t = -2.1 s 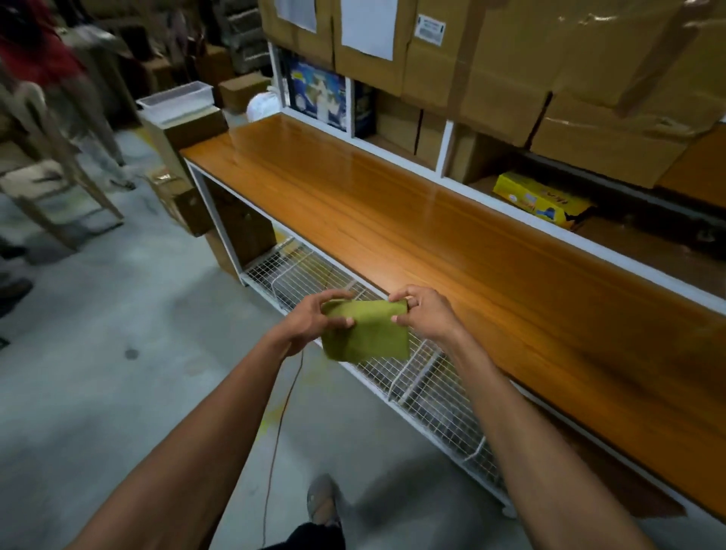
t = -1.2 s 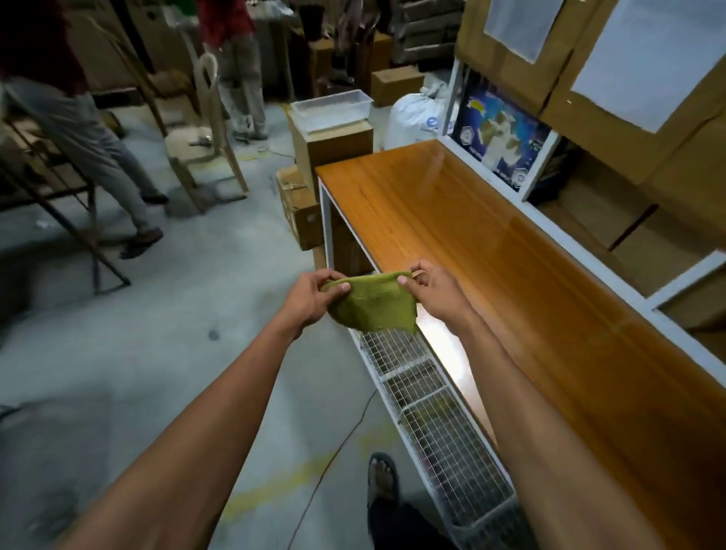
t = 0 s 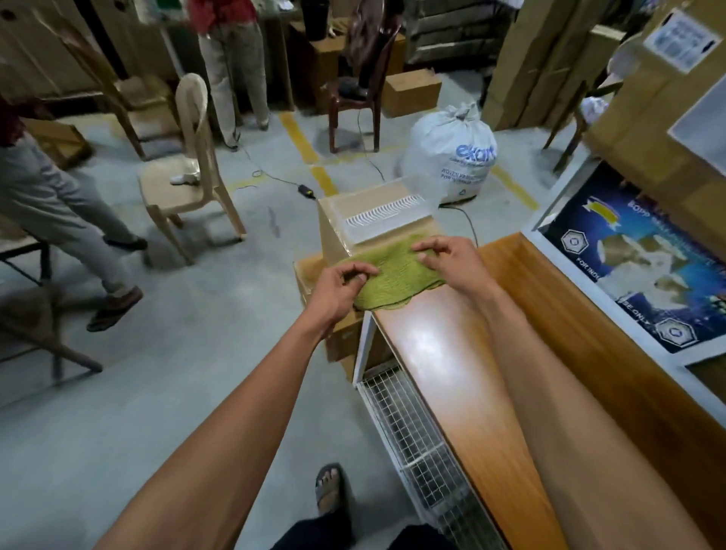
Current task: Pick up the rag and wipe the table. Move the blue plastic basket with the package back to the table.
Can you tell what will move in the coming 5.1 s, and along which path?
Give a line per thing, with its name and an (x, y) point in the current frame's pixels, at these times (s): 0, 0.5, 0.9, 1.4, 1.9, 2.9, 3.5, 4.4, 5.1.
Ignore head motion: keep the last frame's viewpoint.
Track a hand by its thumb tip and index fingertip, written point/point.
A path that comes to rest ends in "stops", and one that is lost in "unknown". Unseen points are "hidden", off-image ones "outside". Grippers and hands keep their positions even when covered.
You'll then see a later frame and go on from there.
green cloth rag: (395, 273) (389, 199) (392, 195) (395, 206) (397, 203) (393, 211) hidden hidden hidden
left hand: (365, 280)/(378, 275) (369, 207)/(374, 204) (373, 204)/(377, 202) (372, 214)/(376, 213) (373, 217)/(383, 220) (444, 413)/(452, 411) outside unknown
right hand: (418, 260)/(412, 251) (411, 200)/(409, 190) (410, 197)/(406, 189) (413, 208)/(404, 203) (419, 200)/(403, 205) (466, 464)/(463, 458) outside unknown

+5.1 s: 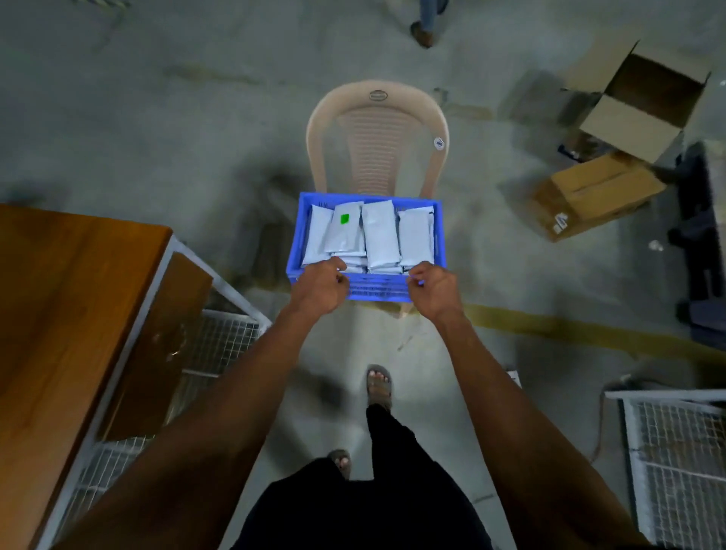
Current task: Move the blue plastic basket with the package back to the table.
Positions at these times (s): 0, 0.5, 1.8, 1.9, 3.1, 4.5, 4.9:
blue plastic basket with white packages: (368, 245) (368, 245) (370, 245) (370, 243) (372, 233) (52, 266) outside
left hand: (344, 282)/(345, 275) (335, 235)/(336, 231) (314, 216)/(298, 233) (314, 217)/(305, 233) (303, 197)/(312, 223) outside outside
right hand: (413, 280)/(411, 283) (405, 234)/(407, 229) (420, 217)/(437, 240) (420, 218)/(436, 243) (442, 200)/(433, 227) (117, 66)/(160, 124) outside/(28, 223)

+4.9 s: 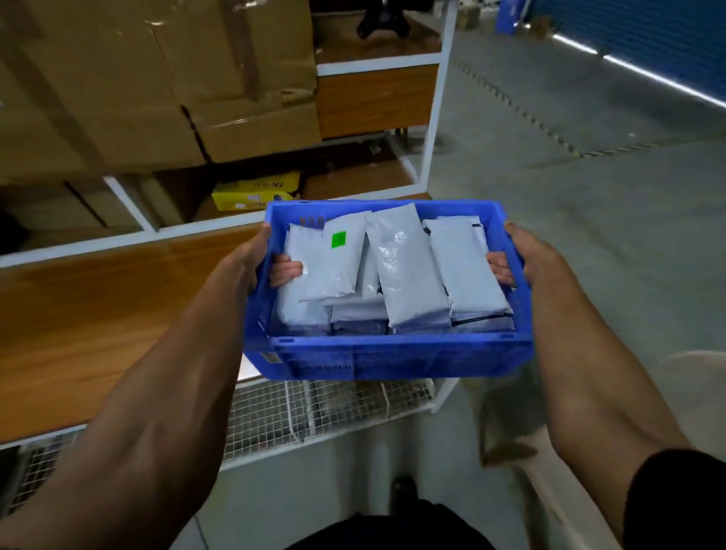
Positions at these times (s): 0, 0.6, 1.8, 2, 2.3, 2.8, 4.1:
blue plastic basket with white packages: (388, 287) (362, 236) (368, 209) (370, 208) (378, 205) (377, 202) (391, 201)
left hand: (272, 222)/(291, 262) (257, 200)/(277, 230) (274, 178)/(286, 205) (287, 191)/(272, 205) (313, 215)/(287, 203) (343, 239)/(333, 216) (357, 249)/(342, 214)
right hand: (502, 225)/(491, 259) (440, 168)/(430, 202) (435, 147)/(433, 172) (435, 158)/(444, 176) (425, 185)/(442, 181) (419, 222)/(421, 199) (426, 224)/(431, 197)

